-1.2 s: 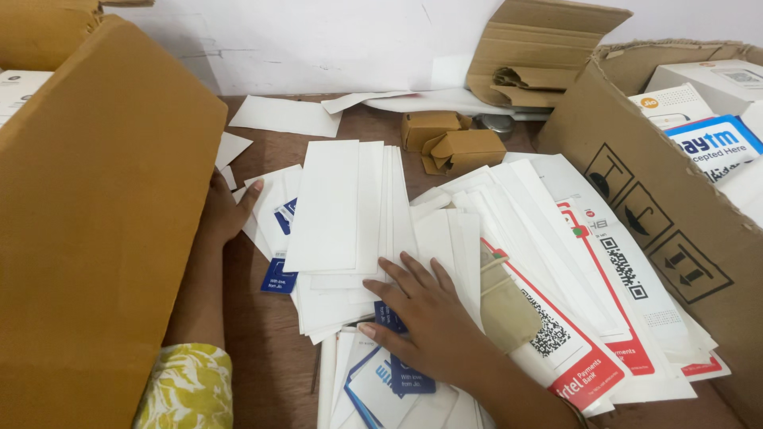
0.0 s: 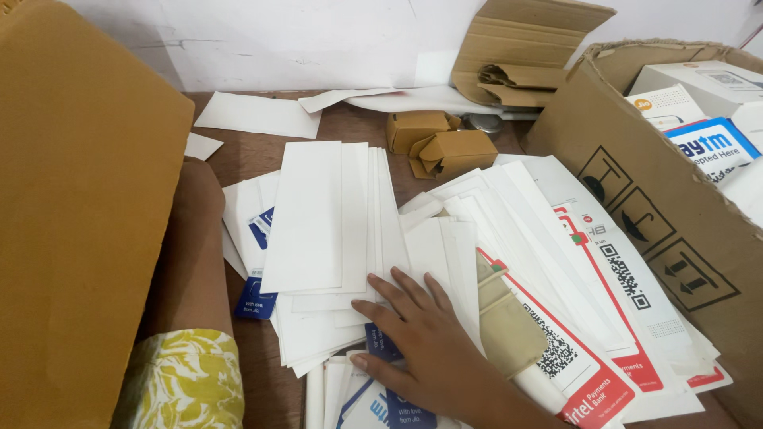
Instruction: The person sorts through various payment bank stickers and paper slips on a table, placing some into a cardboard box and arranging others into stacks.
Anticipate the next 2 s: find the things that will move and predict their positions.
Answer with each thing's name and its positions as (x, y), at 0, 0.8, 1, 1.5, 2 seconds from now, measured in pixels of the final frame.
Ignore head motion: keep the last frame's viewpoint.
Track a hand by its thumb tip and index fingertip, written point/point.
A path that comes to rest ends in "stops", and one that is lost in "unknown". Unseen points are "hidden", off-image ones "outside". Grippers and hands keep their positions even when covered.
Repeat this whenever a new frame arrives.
white paper slip: (202, 147) (202, 147) (202, 147) (226, 156) (229, 158)
dark blue Jio card: hidden (183, 190) (188, 190) (199, 190) (212, 191)
left hand: (214, 187)/(190, 174) (260, 149)/(239, 139) (236, 177)/(186, 164) (253, 188)/(219, 178) (248, 178)/(211, 176)

